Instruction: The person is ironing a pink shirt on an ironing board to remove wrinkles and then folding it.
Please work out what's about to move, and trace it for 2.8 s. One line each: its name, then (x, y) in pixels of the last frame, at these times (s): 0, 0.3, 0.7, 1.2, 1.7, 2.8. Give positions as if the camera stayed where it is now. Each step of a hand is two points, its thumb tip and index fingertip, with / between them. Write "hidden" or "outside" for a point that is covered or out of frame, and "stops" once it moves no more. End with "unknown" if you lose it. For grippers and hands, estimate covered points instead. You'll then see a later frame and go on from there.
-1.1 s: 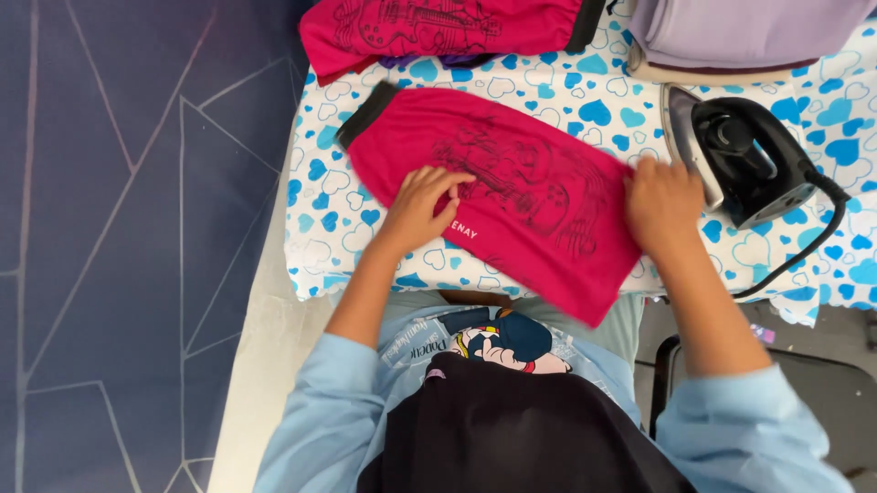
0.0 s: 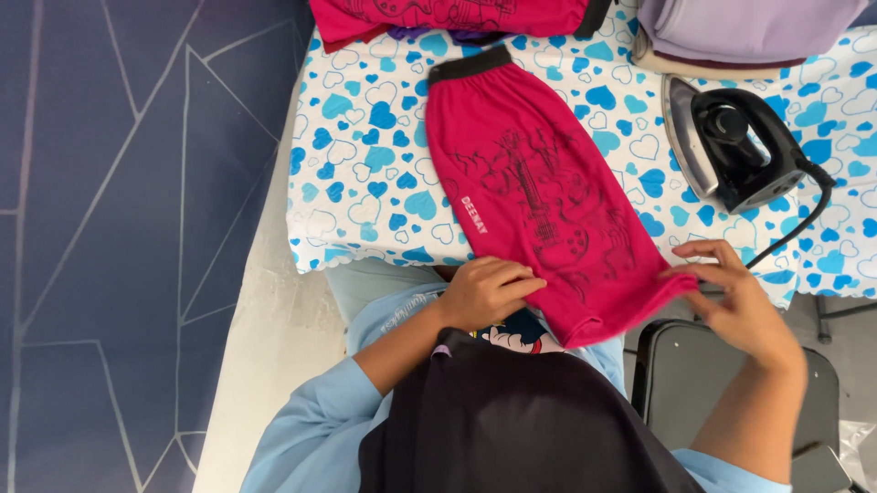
pink garment with guitar print and black band: (541, 203) (536, 175) (505, 136) (515, 145) (509, 145) (505, 149)
left hand: (531, 293)/(540, 282) (489, 220)/(483, 241) (474, 175)/(425, 137) (475, 213)/(425, 165) (460, 237)/(439, 188) (500, 149)/(490, 97)
right hand: (680, 291)/(659, 279) (656, 147)/(645, 145) (578, 126)/(596, 101) (625, 165)/(628, 172) (605, 193)/(608, 191) (493, 116)/(499, 70)

